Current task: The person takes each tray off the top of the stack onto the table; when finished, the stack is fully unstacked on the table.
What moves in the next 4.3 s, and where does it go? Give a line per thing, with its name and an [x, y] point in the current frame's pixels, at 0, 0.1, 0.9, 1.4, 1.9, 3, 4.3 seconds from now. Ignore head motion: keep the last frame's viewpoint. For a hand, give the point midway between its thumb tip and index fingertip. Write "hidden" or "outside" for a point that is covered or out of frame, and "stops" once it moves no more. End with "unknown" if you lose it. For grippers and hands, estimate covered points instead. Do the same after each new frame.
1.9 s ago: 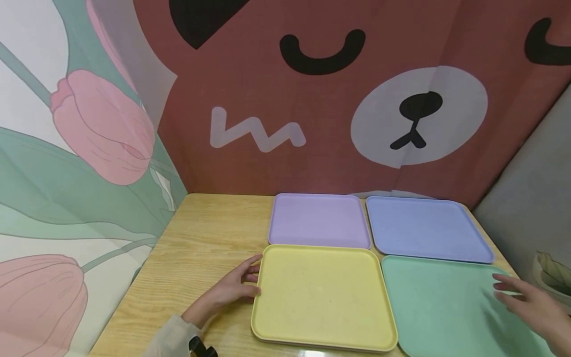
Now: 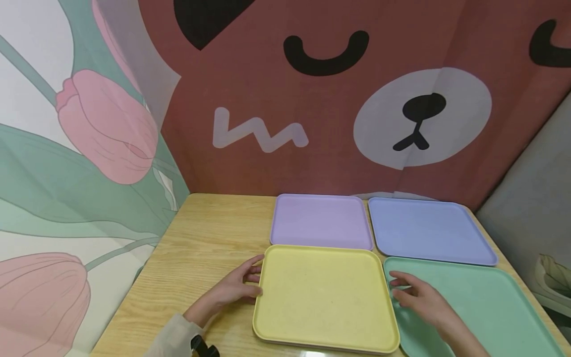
yellow tray: [325, 297] [325, 297] [325, 297] [325, 296] [322, 294] [308, 290] [272, 250]
left hand: [265, 273] [265, 273] [267, 274] [267, 274] [263, 270] [253, 260] [221, 230]

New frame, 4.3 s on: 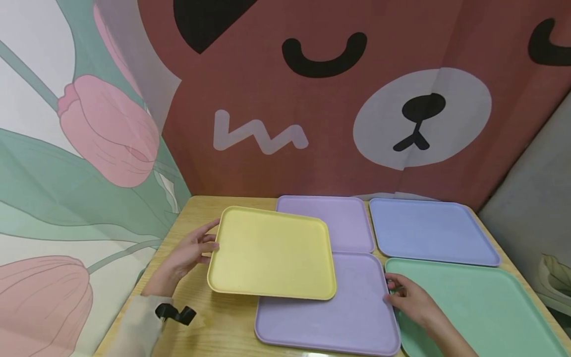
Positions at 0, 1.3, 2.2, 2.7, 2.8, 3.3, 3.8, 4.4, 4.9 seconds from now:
yellow tray: [272, 252] [228, 217] [216, 216] [217, 216] [217, 217] [218, 219] [220, 220] [223, 222] [224, 223]
left hand: [222, 232] [180, 207] [168, 204] [171, 204] [171, 205] [172, 208] [172, 211] [183, 210] [199, 209]

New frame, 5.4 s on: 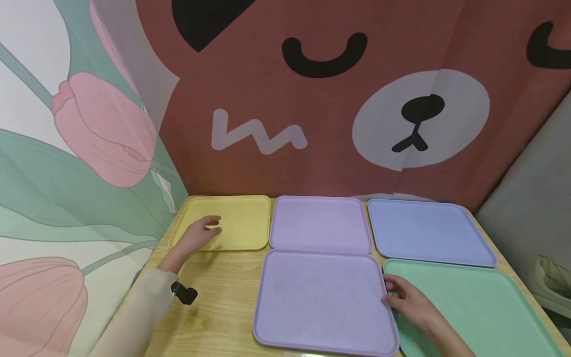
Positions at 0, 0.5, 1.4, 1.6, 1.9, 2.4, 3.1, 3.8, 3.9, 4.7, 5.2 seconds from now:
purple tray: [325, 300] [325, 300] [325, 300] [325, 300] [325, 300] [324, 301] [322, 299] [314, 297] [312, 296] [298, 296] [284, 294]
left hand: [222, 223] [244, 248] [263, 278] [266, 280] [267, 282] [264, 285] [260, 284] [256, 278] [255, 277] [243, 278] [231, 276]

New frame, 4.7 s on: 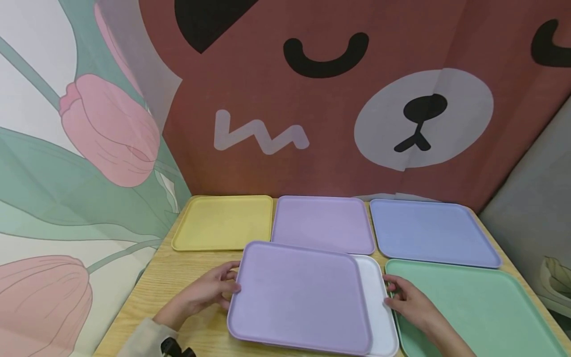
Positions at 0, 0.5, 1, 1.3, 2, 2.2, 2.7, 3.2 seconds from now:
purple tray: [300, 296] [286, 293] [271, 293] [262, 293] [239, 294] [231, 293] [215, 294] [197, 297]
left hand: [244, 277] [232, 275] [217, 275] [209, 275] [186, 278] [178, 278] [165, 282] [145, 286]

